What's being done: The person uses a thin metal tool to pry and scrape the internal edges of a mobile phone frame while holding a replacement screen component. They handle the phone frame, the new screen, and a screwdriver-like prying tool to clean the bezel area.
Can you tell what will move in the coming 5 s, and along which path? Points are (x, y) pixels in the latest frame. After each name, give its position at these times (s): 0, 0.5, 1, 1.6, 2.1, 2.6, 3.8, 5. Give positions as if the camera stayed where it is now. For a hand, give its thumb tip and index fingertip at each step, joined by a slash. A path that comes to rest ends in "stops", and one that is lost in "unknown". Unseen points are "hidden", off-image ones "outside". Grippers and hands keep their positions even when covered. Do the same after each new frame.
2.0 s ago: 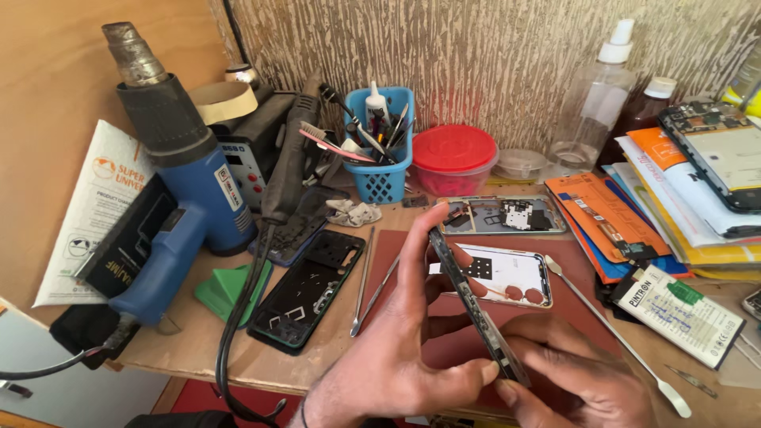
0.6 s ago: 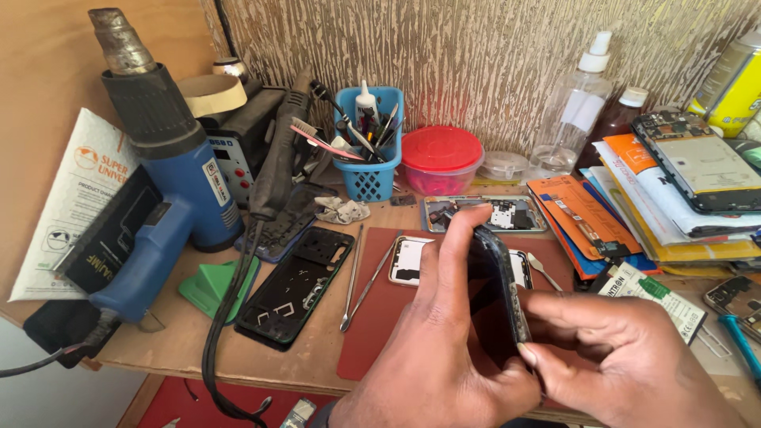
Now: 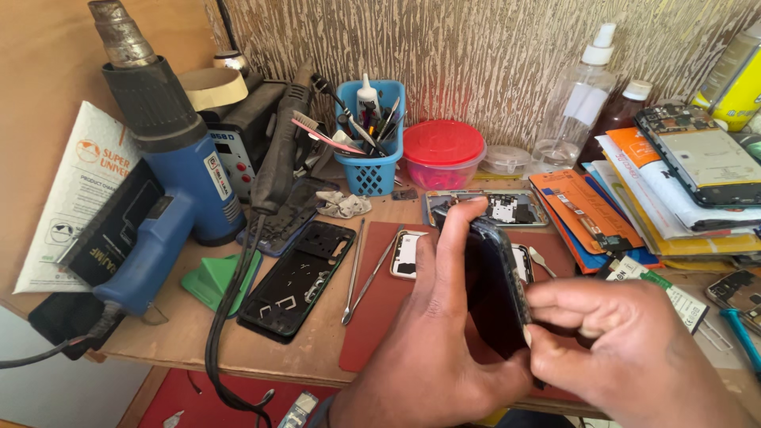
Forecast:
phone frame with dotted black pad: (512, 297) (512, 301) (518, 299) (505, 277) (547, 297) (552, 317) (536, 319) (599, 323)
phone screen with orange flex cable: (489, 297) (489, 301) (491, 292) (486, 282) (508, 300) (486, 311) (467, 322) (427, 331)
left hand: (520, 357)/(466, 201) (523, 365)/(481, 201) (528, 337)/(491, 205) (512, 315)/(460, 205) (540, 334)/(486, 218) (537, 373)/(490, 255) (520, 361)/(481, 282) (433, 371)/(408, 286)
right hand: (530, 348)/(510, 310) (532, 348)/(516, 313) (531, 354)/(523, 319) (516, 380)/(522, 302) (565, 375)/(545, 262) (567, 386)/(524, 252) (572, 353)/(552, 337) (575, 375)/(560, 281)

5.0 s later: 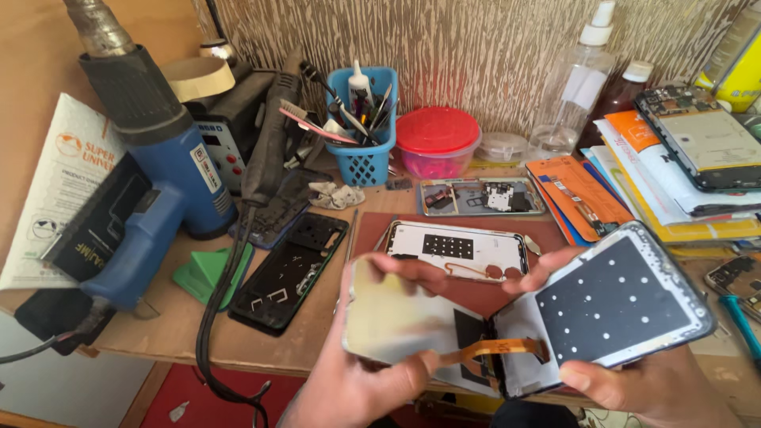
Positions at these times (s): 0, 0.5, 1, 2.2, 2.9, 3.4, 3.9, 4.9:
phone frame with dotted black pad: (594, 311) (632, 377) (650, 384) (678, 384) (740, 375) (598, 279) (424, 240) (371, 260)
phone screen with orange flex cable: (416, 323) (381, 340) (377, 358) (445, 383) hidden hidden hidden hidden
left hand: (422, 364)/(396, 277) (319, 299)/(363, 248) (275, 302)/(344, 260) (443, 411)/(448, 344) (470, 386)/(457, 345) (480, 361)/(468, 293) (429, 271)/(433, 255) (386, 264)/(384, 246)
right hand: (570, 365)/(556, 269) (666, 407)/(639, 297) (741, 340)/(685, 310) (451, 401)/(409, 351) (676, 348)/(629, 266) (578, 303)/(551, 225) (539, 280)/(545, 264) (509, 316)/(514, 308)

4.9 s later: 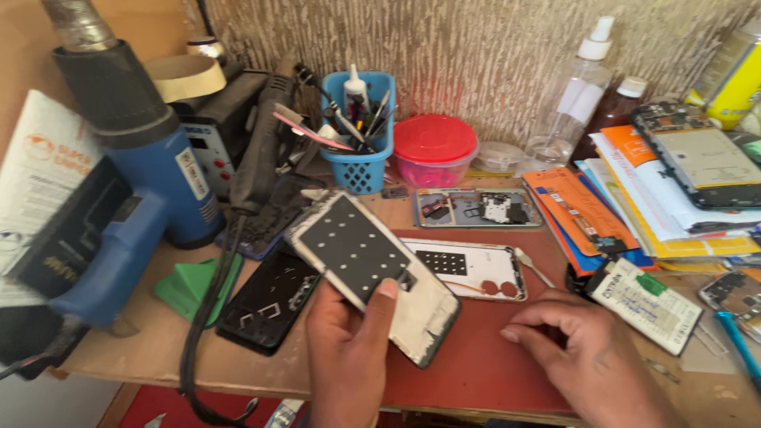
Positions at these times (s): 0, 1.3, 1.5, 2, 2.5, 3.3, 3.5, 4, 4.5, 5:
phone frame with dotted black pad: (373, 277) (337, 296) (357, 277) (472, 374) (457, 371) (193, 328) (131, 318) (150, 322) (390, 327) (411, 364)
thin metal scraping tool: (376, 289) (376, 289) (376, 289) (376, 289) (297, 298) hidden hidden hidden (524, 371) (557, 403)
left hand: (391, 282)/(387, 262) (352, 297)/(336, 256) (388, 309)/(359, 259) (474, 383)/(447, 316) (465, 375)/(433, 305) (223, 333)/(187, 257) (163, 322)/(126, 247) (168, 322)/(148, 246) (488, 358)/(418, 283) (487, 395)/(412, 312)
right hand: (512, 334)/(517, 326) (488, 291)/(480, 267) (465, 265)/(458, 250) (363, 285)/(338, 284) (347, 269)/(344, 262) (362, 306)/(304, 295) (372, 305)/(359, 303) (365, 316)/(355, 307) (563, 379)/(560, 370) (525, 386)/(511, 365)

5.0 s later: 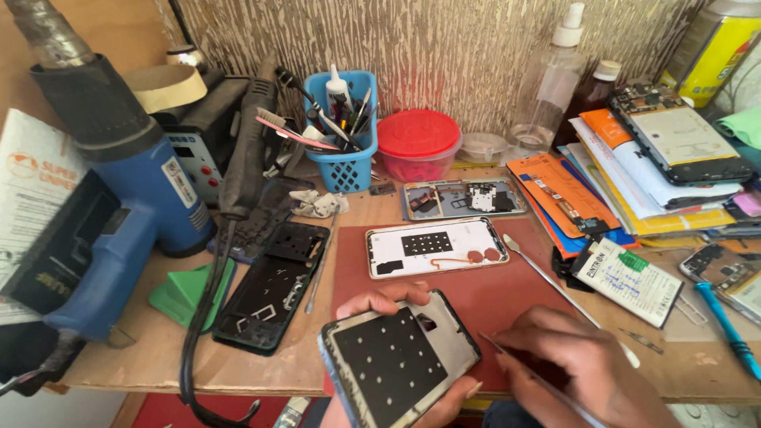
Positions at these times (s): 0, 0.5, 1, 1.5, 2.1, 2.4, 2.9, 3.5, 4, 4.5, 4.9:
phone frame with dotted black pad: (398, 357) (404, 357) (400, 349) (393, 343) (396, 339) (396, 338) (394, 336) (393, 337) (395, 335) (399, 335) (393, 341)
thin metal scraping tool: (545, 383) (554, 388) (555, 388) (534, 393) (530, 390) (526, 389) (544, 381) (542, 380) (528, 379) (545, 368) (535, 378)
left hand: (476, 381)/(397, 304) (476, 382)/(400, 310) (471, 376)/(402, 299) (461, 370)/(391, 298) (462, 372)/(390, 295) (467, 376)/(401, 290) (460, 376)/(391, 290) (462, 380)/(406, 295) (461, 372)/(391, 292) (463, 373)/(396, 294) (467, 392)/(431, 313)
right hand: (514, 367)/(499, 348) (527, 374)/(517, 356) (520, 380)/(509, 358) (510, 372)/(501, 352) (508, 374)/(498, 350) (503, 372)/(494, 344) (514, 361)/(503, 337) (515, 362)/(505, 342) (502, 359)/(494, 337) (501, 348)/(491, 335) (500, 354)/(487, 339)

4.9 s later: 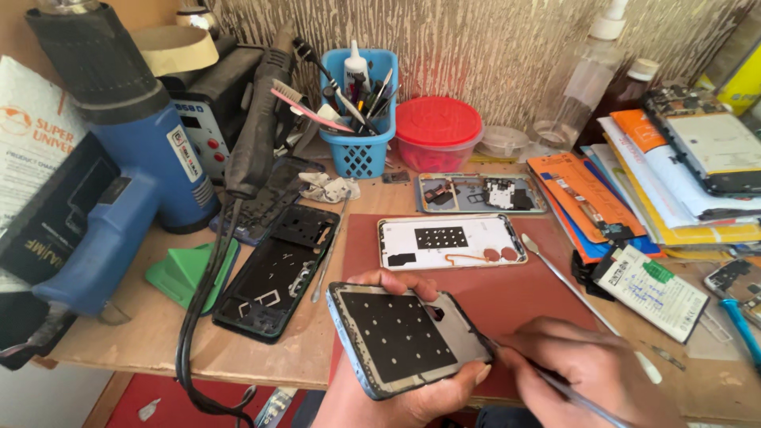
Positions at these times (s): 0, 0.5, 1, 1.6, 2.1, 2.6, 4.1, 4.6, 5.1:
phone frame with dotted black pad: (408, 336) (409, 335) (407, 332) (413, 330) (415, 328) (413, 334) (394, 304) (397, 309) (407, 347)
thin metal scraping tool: (564, 388) (559, 381) (550, 376) (573, 359) (558, 365) (573, 359) (562, 339) (597, 335) (580, 373)
left hand: (481, 396)/(450, 311) (483, 380)/(413, 283) (479, 385)/(428, 292) (479, 376)/(410, 287) (484, 365)/(412, 282) (478, 371)/(411, 290) (448, 358)/(405, 272) (449, 371)/(401, 264) (386, 279)/(438, 288)
right hand: (516, 359)/(504, 343) (502, 349)/(500, 339) (494, 347)/(490, 335) (491, 327)/(490, 322) (491, 339)/(488, 330) (488, 329)/(487, 326) (478, 314)/(473, 304) (503, 297)/(488, 270) (515, 350)/(519, 339)

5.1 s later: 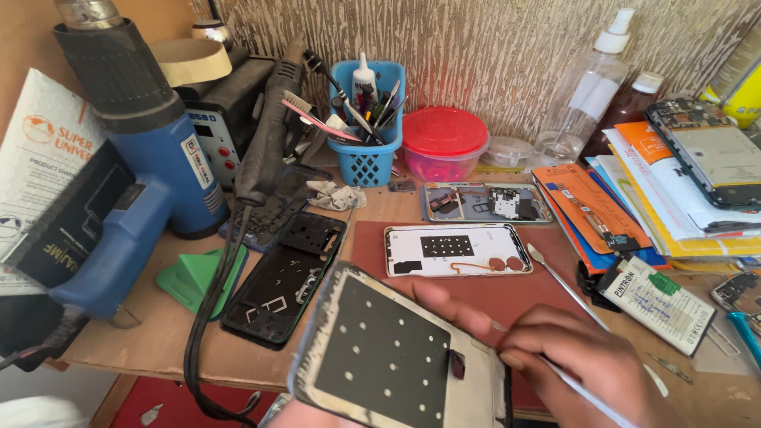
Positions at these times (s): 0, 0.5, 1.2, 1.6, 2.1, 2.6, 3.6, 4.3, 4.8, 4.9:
phone frame with dotted black pad: (402, 357) (373, 356) (397, 314) stops
thin metal scraping tool: (573, 384) (554, 392) (569, 398) (551, 389) (554, 386) (537, 387) (529, 390) stops
left hand: (382, 290)/(431, 299) (318, 312)/(399, 295) (415, 305)/(411, 263) (413, 307)/(405, 266) (413, 306)/(407, 265) (412, 303)/(414, 278) (411, 303)/(417, 280) (411, 300)/(416, 277) (411, 303)/(421, 285) (413, 303)/(421, 285)
right hand: (510, 361)/(514, 350) (551, 389)/(572, 396) (531, 380)/(526, 363) (513, 362)/(510, 340) (513, 360)/(509, 337) (502, 362)/(499, 336) (492, 364)/(487, 332) (492, 363)/(484, 329) (487, 360)/(477, 325) (484, 361)/(472, 324)

